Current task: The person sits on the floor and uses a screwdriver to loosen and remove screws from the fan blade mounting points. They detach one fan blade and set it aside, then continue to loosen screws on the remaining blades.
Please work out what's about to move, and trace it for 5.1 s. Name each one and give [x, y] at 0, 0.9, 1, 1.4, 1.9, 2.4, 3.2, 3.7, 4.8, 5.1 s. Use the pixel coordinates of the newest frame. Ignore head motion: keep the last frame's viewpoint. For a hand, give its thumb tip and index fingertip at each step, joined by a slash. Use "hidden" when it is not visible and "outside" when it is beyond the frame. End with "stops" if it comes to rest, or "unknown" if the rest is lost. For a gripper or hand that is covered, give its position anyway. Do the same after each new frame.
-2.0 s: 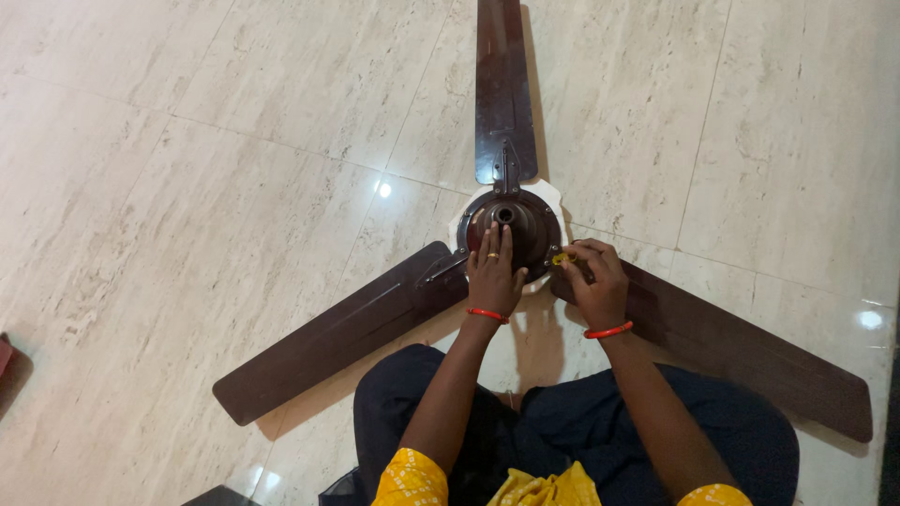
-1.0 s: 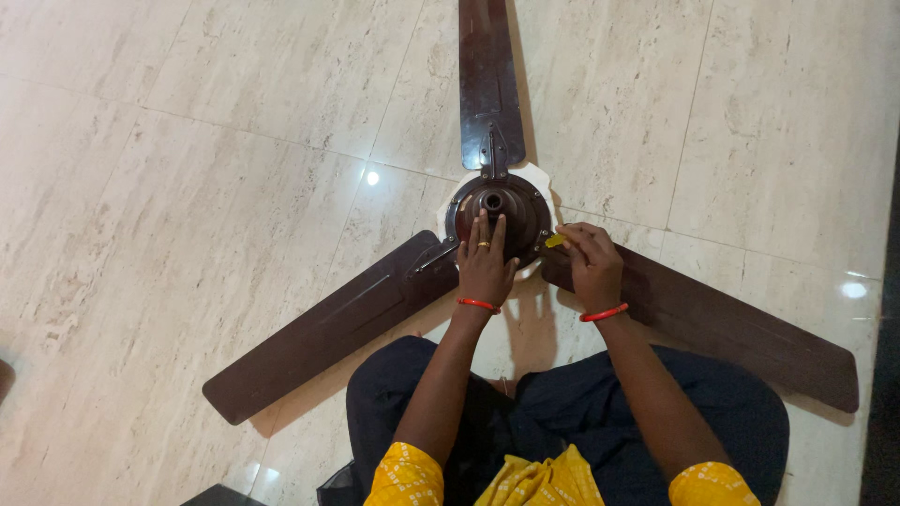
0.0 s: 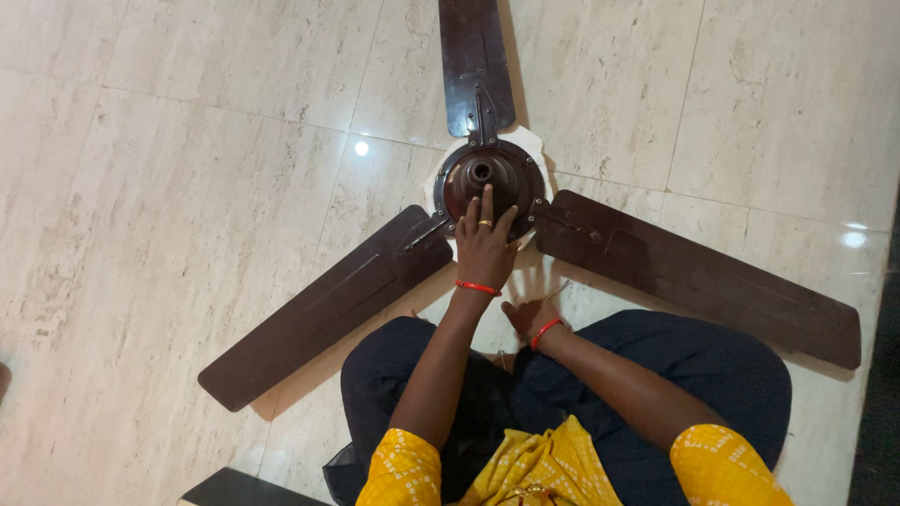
yellow-handled screwdriver: [534, 268] [567, 210] [567, 209] [565, 210] [554, 213] [541, 224] [532, 233] [534, 229] [539, 237] [534, 230]
left hand: [517, 245]/[514, 208] [498, 227]/[502, 206] [499, 227]/[503, 206] [499, 228]/[503, 207] [499, 229]/[503, 208] [514, 235]/[517, 209] [530, 242]/[532, 217] [533, 240]/[532, 219] [540, 247]/[537, 229] [535, 242]/[533, 215]
right hand: [509, 326]/[513, 314] [581, 205]/[590, 200] [581, 207]/[589, 202] [575, 211]/[584, 201] [568, 217]/[564, 191] [552, 230]/[541, 213] [526, 242]/[532, 233] [538, 240]/[537, 222] [538, 241]/[543, 231] [540, 243]/[532, 226]

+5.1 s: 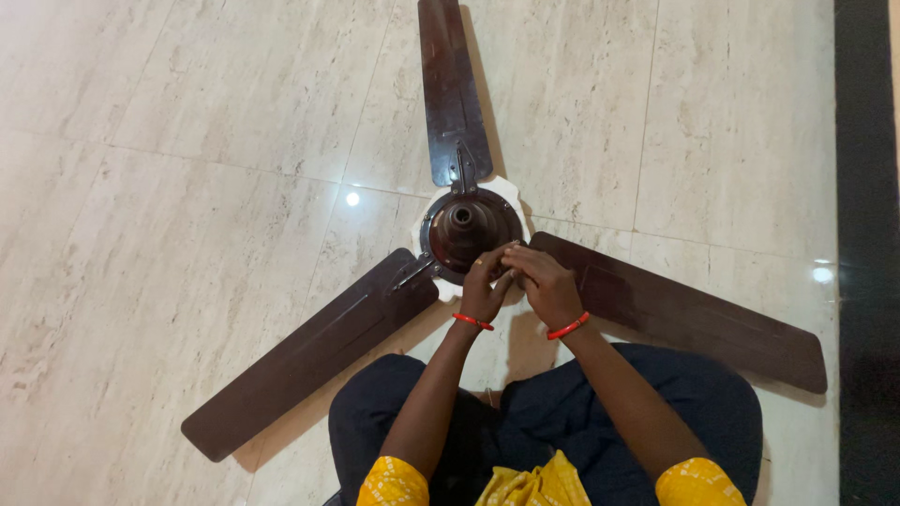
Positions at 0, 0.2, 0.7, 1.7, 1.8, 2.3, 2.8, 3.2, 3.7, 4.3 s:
yellow-handled screwdriver: [509, 261] [507, 264] [515, 255] [544, 230] [552, 227] [560, 226] [563, 240] [564, 236] [550, 236] [545, 235]
small metal screw: hidden hidden hidden [508, 247] [509, 246] [498, 247] [485, 288] hidden hidden hidden
left hand: [513, 274]/[509, 249] [512, 273]/[512, 254] [508, 273]/[511, 257] [512, 259]/[512, 244] [513, 260]/[512, 247] [497, 248]/[492, 246] [486, 286]/[491, 279] [492, 295]/[494, 277] [481, 262]/[472, 245] [483, 252]/[479, 244]
right hand: [516, 274]/[507, 258] [509, 273]/[507, 261] [518, 264]/[515, 240] [560, 239]/[560, 233] [571, 238]/[569, 231] [575, 230]/[576, 224] [573, 236]/[573, 228] [573, 231]/[579, 223] [554, 237]/[561, 225] [553, 239]/[559, 229]

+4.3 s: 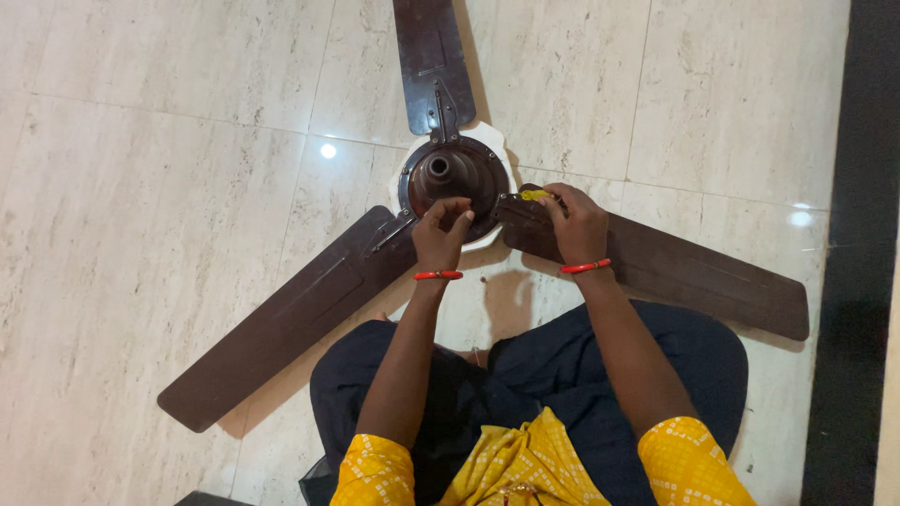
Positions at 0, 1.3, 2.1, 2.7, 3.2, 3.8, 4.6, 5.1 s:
left hand: [468, 213]/[464, 204] [470, 212]/[468, 203] [471, 208]/[472, 202] [469, 208]/[473, 203] [477, 212]/[482, 207] [487, 220]/[491, 217] stops
right hand: [543, 199]/[549, 189] [532, 207]/[540, 196] [517, 208]/[521, 185] [526, 198]/[521, 180] [514, 192]/[528, 185] [526, 195]/[550, 212] [516, 204]/[528, 196] [520, 197]/[543, 197]

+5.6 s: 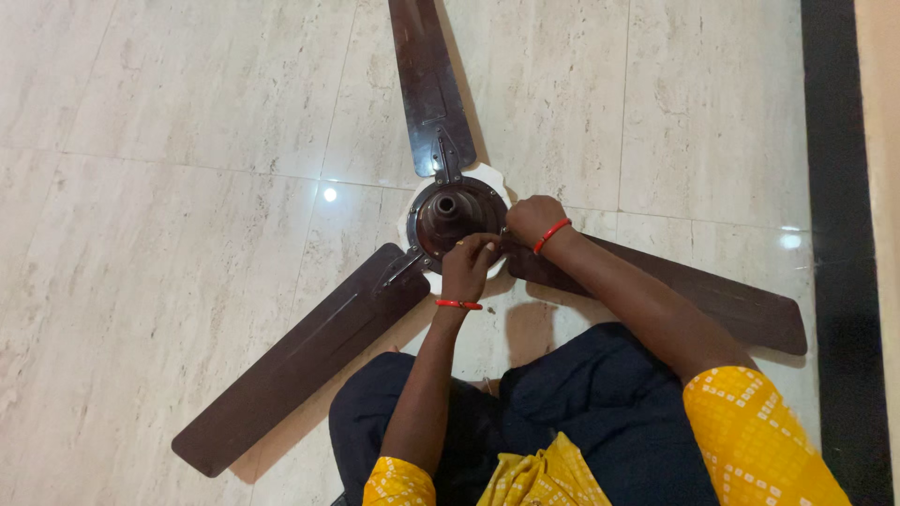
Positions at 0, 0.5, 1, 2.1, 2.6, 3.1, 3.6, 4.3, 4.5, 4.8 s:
yellow-handled screwdriver: [529, 221] [536, 221] [543, 221] [519, 224] [509, 231] [511, 225] [514, 220] [517, 222] [523, 214] [525, 219]
left hand: [490, 245]/[495, 238] [477, 237]/[483, 230] [491, 242]/[491, 231] [509, 257]/[503, 221] [508, 255]/[498, 225] [510, 256]/[508, 230] [511, 255]/[504, 228] [504, 251]/[496, 226] [496, 245]/[489, 225] [496, 247]/[490, 227]
right hand: [512, 226]/[522, 225] [514, 229]/[517, 227] [533, 225]/[547, 200] [515, 226]/[518, 213] [505, 236]/[501, 219] [510, 225]/[503, 212] [517, 222]/[507, 204] [519, 220]/[518, 207] [528, 214]/[523, 198] [527, 214]/[529, 203]

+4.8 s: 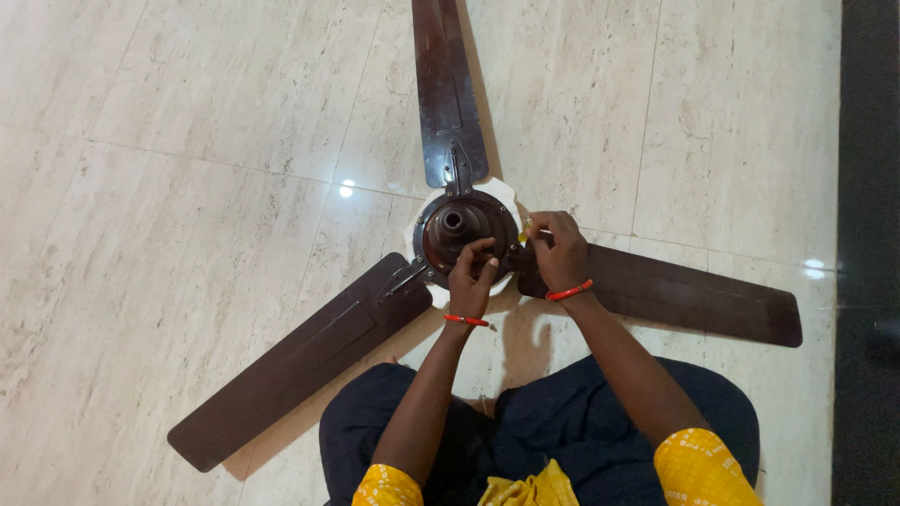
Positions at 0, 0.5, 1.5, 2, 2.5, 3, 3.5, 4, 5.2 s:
yellow-handled screwdriver: [526, 236] [524, 231] [524, 236] [518, 241] [523, 235] [522, 233] [521, 237] [519, 238] [590, 240]
left hand: [495, 262]/[490, 241] [494, 262]/[490, 243] [496, 263]/[495, 247] [497, 263]/[497, 248] stops
right hand: [528, 231]/[531, 220] [532, 231]/[527, 218] [520, 236]/[523, 223] [517, 238]/[515, 225] [523, 232]/[521, 217] [518, 239]/[514, 217] [522, 239]/[517, 227] [520, 234]/[522, 223] [598, 230]/[603, 217]

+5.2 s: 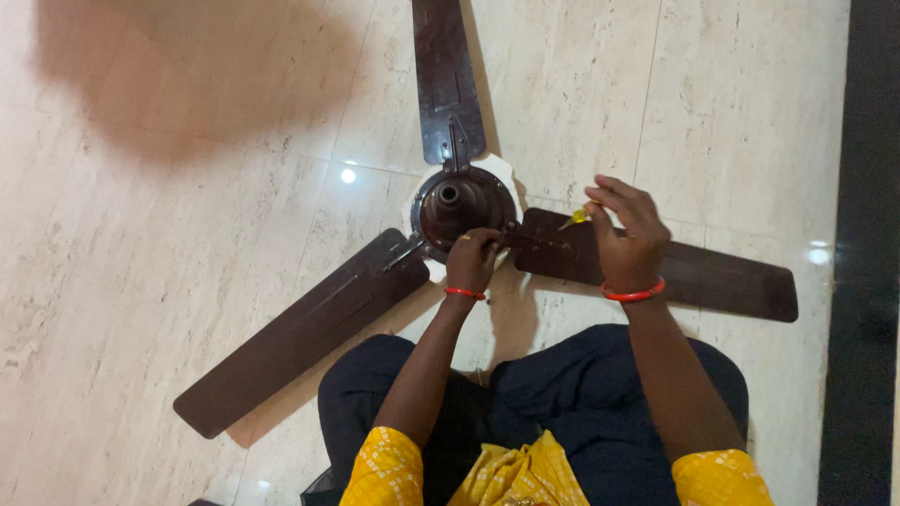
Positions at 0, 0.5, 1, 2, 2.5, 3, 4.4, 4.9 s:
yellow-handled screwdriver: [579, 216] [572, 282] [580, 277] [575, 282] [581, 280] [584, 277] [636, 302] [649, 288]
dark brown fan blade: [668, 271] [668, 271] [668, 271] [668, 271] [668, 271] [668, 271] [713, 132] [647, 190]
small metal screw: [503, 235] [501, 234] [506, 229] [493, 246] [484, 273] [476, 296] [498, 312] [498, 312]
left hand: [495, 244]/[495, 234] [502, 236]/[498, 228] [504, 226]/[501, 225] [489, 243]/[480, 243] [475, 288]/[475, 282] [473, 290]/[466, 277] [573, 247]/[567, 243] [602, 273]/[596, 271]
right hand: [587, 207]/[591, 193] [577, 269]/[580, 262] [582, 257]/[584, 252] [577, 265]/[577, 257] [586, 263]/[586, 255] [590, 262]/[592, 254] [638, 234]/[619, 238] [670, 230]/[664, 226]

